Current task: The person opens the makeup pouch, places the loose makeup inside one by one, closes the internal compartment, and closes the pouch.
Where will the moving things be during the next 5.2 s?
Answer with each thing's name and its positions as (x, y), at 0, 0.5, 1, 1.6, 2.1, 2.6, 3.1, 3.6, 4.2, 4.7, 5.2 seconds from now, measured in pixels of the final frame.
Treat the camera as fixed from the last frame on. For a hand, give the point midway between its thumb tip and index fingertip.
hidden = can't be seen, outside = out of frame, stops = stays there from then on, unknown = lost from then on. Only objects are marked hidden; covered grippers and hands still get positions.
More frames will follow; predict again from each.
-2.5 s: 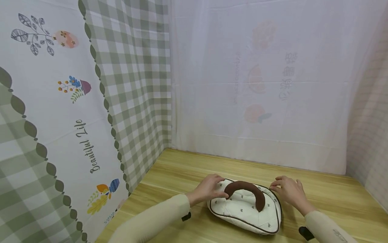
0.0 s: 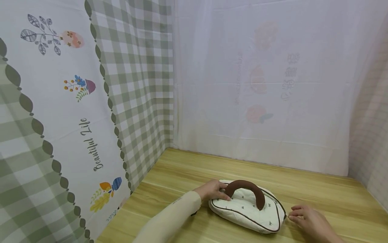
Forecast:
white patterned makeup pouch with brown handle: (247, 207) (248, 207) (247, 207) (244, 202) (241, 205) (241, 210) (238, 209) (237, 210) (232, 213) (231, 214) (228, 213)
left hand: (236, 198) (236, 198) (236, 197) (233, 201) (230, 210) (234, 222) (234, 193) (247, 191) (242, 195) (240, 195) (238, 193)
right hand: (294, 219) (295, 228) unknown

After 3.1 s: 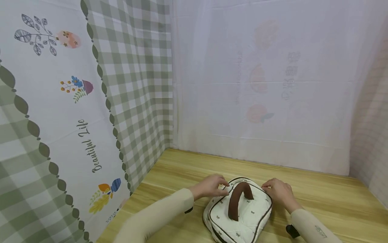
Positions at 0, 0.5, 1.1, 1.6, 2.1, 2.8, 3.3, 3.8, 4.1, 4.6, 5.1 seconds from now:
white patterned makeup pouch with brown handle: (239, 210) (237, 211) (232, 214) (231, 215) (228, 214) (228, 212) (228, 211) (229, 212) (233, 210) (246, 207) (250, 203)
left hand: (234, 193) (247, 191) (242, 196) (240, 195) (239, 193) (234, 181) (236, 182) (233, 182) (225, 184) (222, 184) (222, 192)
right hand: (267, 190) (262, 188) (257, 191) (260, 193) (265, 205) (265, 206) (249, 226) (253, 224) (260, 215) (273, 195) (272, 181)

